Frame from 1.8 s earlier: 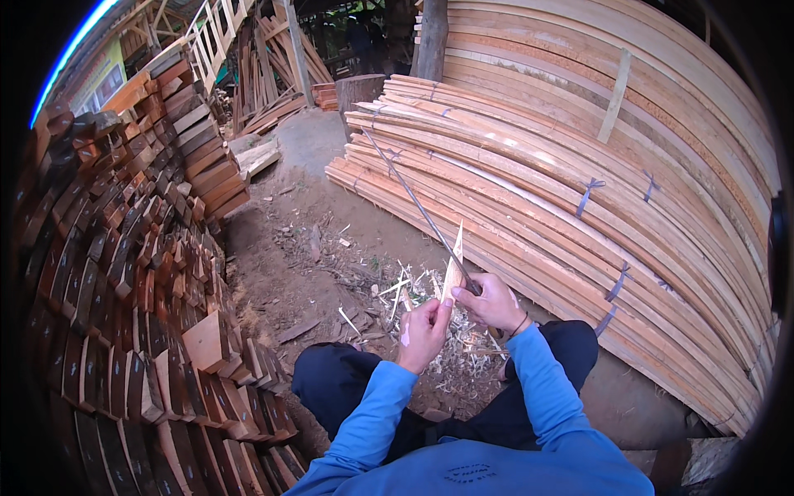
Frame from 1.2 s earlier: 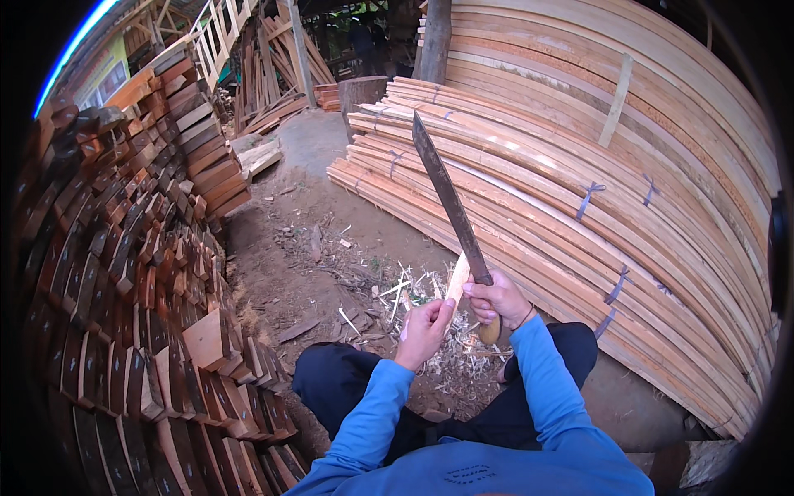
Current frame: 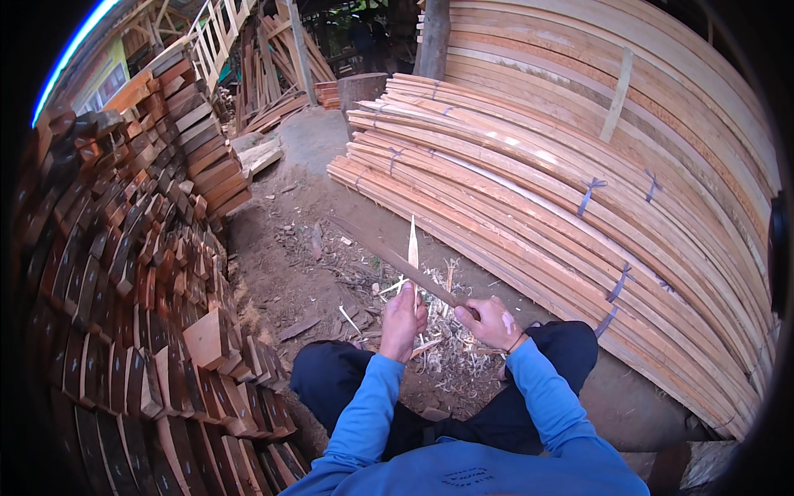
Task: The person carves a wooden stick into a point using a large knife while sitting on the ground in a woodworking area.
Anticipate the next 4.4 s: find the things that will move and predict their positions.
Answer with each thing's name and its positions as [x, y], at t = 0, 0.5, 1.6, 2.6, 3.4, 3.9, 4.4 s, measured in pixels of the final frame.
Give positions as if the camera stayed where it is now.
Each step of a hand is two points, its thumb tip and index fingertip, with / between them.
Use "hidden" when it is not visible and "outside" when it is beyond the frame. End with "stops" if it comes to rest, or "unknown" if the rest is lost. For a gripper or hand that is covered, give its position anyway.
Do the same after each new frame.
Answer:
long machete with wooden handle: [407, 269] [410, 249] [412, 254] [390, 265] [396, 263] [386, 264] [389, 253]
left hand: [408, 284]/[417, 304] [409, 283]/[415, 306] [404, 283]/[413, 307] [396, 280]/[403, 301] stops
right hand: [455, 311]/[470, 318] [451, 289]/[471, 297] [464, 303]/[476, 316] [444, 307]/[463, 317] [450, 301]/[467, 315] [438, 308]/[457, 318] [442, 302]/[460, 315]

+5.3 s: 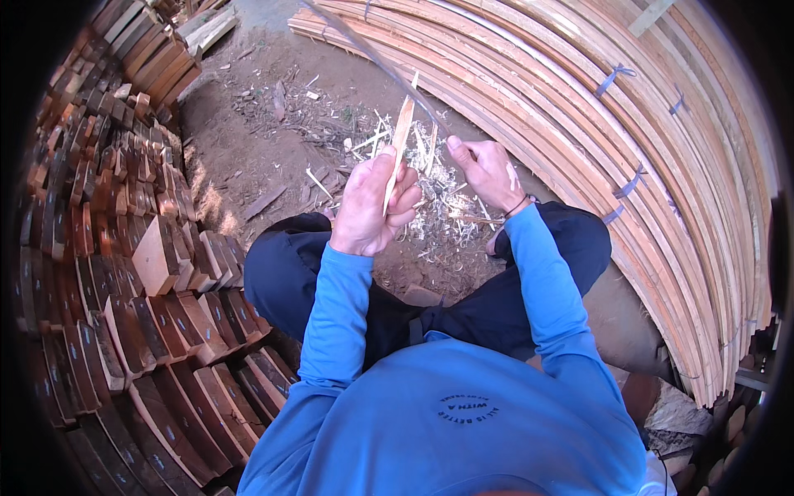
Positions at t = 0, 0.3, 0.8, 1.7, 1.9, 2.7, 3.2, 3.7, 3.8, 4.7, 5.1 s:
long machete with wooden handle: [392, 73] [373, 95] [365, 101] [371, 104] [386, 73] [350, 106] [368, 88] [393, 79] [373, 101] [377, 114] [370, 113]
pointed pale wooden stick: [399, 139] [389, 135] [386, 134] [384, 134] [396, 137] [376, 133] [386, 137] [393, 145] [383, 140] [391, 148] [388, 149]
left hand: [387, 142]/[394, 174] [380, 139]/[389, 167] [376, 139]/[385, 167] [375, 139]/[384, 169] [380, 144]/[388, 175] [370, 138]/[380, 168] [381, 142]/[388, 173] [383, 146]/[390, 177] [382, 148]/[390, 177] stops
right hand: [446, 146]/[464, 173] [441, 162]/[461, 186] [443, 167]/[465, 188] [444, 167]/[466, 187] [440, 149]/[461, 177] [428, 169]/[445, 186] [435, 156]/[453, 178] [440, 149]/[456, 173] [444, 165]/[460, 186] [450, 176]/[463, 194] [442, 173]/[456, 191]

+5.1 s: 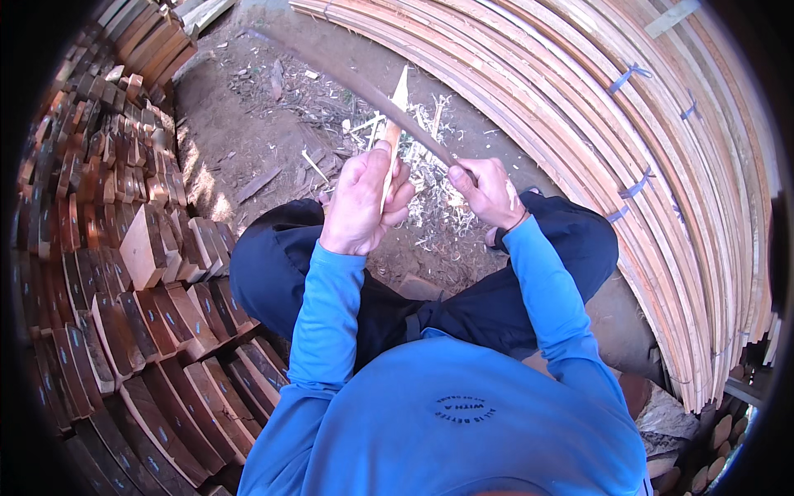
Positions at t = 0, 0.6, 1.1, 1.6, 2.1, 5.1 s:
long machete with wooden handle: [372, 95] [406, 68] [368, 92] [389, 83] [424, 55] [408, 99]
pointed pale wooden stick: [392, 136] [404, 134] [393, 134] [400, 130] [421, 138] [411, 119]
left hand: [385, 140]/[393, 173] [390, 137]/[398, 173] [389, 138]/[401, 171] [396, 139]/[402, 174] [405, 147]/[408, 183] [409, 123]/[419, 150]
right hand: [448, 163]/[461, 182] [455, 152]/[458, 172] [450, 164]/[462, 186] [456, 164]/[462, 189] [453, 131]/[468, 163] [471, 168]/[478, 185]

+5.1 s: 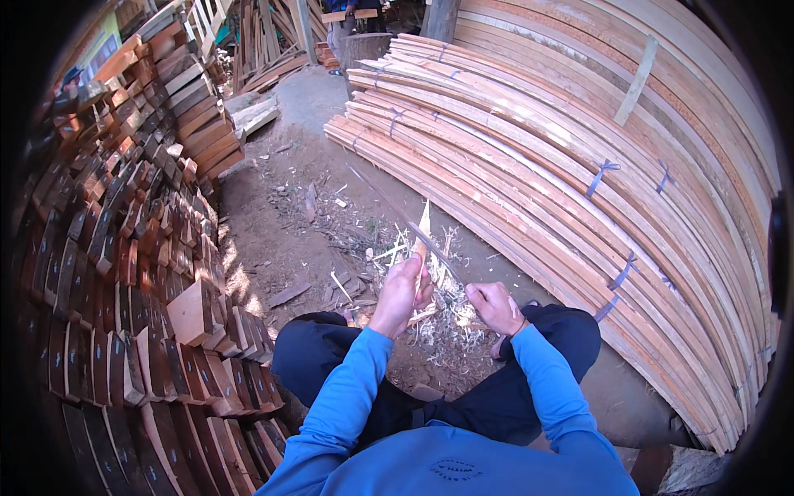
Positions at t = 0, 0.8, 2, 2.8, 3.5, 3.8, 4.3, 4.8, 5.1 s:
long machete with wooden handle: [419, 234] [433, 218] [439, 204] [407, 219] [411, 225] [404, 226] [413, 214] [438, 198] [419, 208]
pointed pale wooden stick: [419, 250] [435, 247] [432, 247] [417, 246] [413, 241] [406, 236] [413, 243] [435, 251] [427, 244]
left hand: [418, 254]/[425, 274] [431, 254]/[432, 273] [427, 256]/[430, 278] [417, 256]/[422, 278] [408, 250]/[414, 271] [400, 246]/[407, 267] [406, 251]/[413, 271] [425, 259]/[426, 280] [425, 248]/[426, 272]
right hand: [466, 287]/[474, 301] [474, 280]/[481, 296] [470, 272]/[478, 293] [458, 279]/[468, 294] [459, 286]/[467, 302] [453, 283]/[462, 298] [455, 277]/[463, 294] [463, 266]/[471, 287] [464, 277]/[473, 292]

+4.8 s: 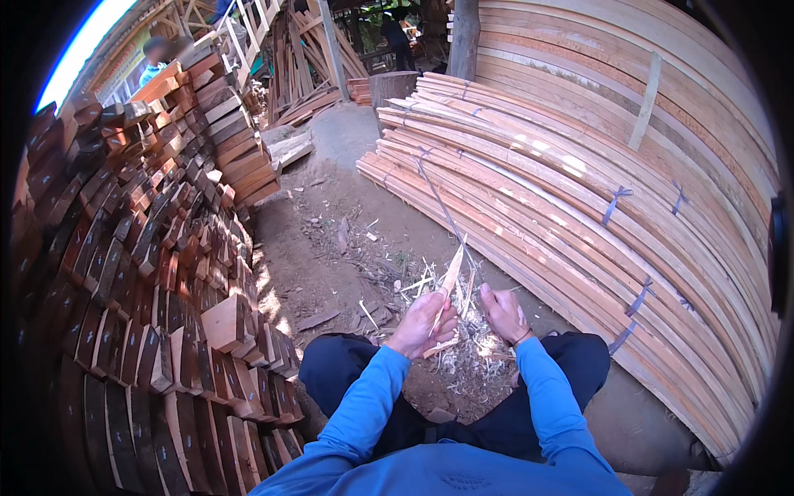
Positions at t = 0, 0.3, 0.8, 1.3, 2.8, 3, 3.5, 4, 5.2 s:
long machete with wooden handle: [457, 231] [439, 240] [435, 236] [461, 234] [446, 246] [465, 240] [461, 238] [446, 253] [446, 247]
left hand: [442, 285]/[442, 305] [441, 275]/[442, 297] [439, 273]/[441, 292] [452, 285]/[450, 304] [455, 282]/[451, 297] [456, 284]/[453, 300] [459, 290]/[454, 308] [449, 281]/[447, 300] [444, 280]/[446, 301]

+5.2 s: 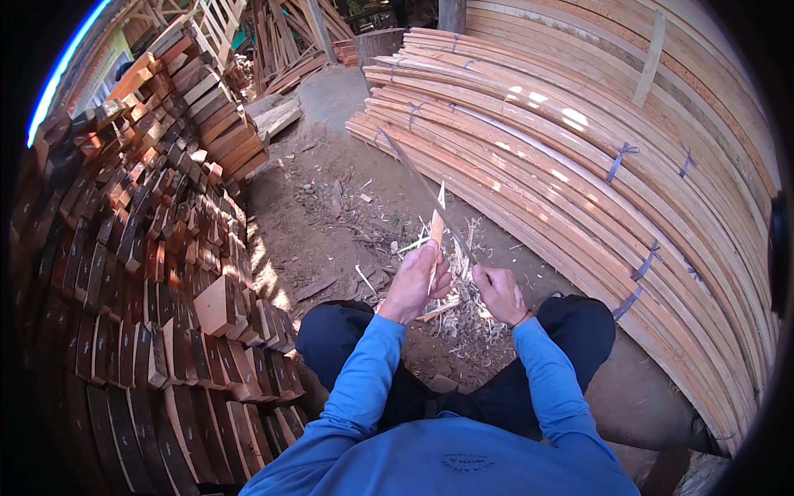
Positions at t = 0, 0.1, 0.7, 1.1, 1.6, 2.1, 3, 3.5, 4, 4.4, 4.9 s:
long machete with wooden handle: [438, 207] [437, 212] [433, 205] [415, 211] [425, 204] [426, 200] [424, 201] [435, 191] [433, 187] [428, 199] [420, 204]
pointed pale wooden stick: [435, 233] [438, 242] [431, 240] [417, 234] [426, 236] [417, 231] [419, 236] [429, 243] [426, 238] stops
left hand: [435, 244]/[439, 267] [437, 251]/[440, 274] [425, 244]/[432, 266] [411, 238]/[420, 259] [416, 239]/[424, 260] [415, 239]/[422, 260] [408, 238]/[417, 256] [419, 246]/[425, 267] stops

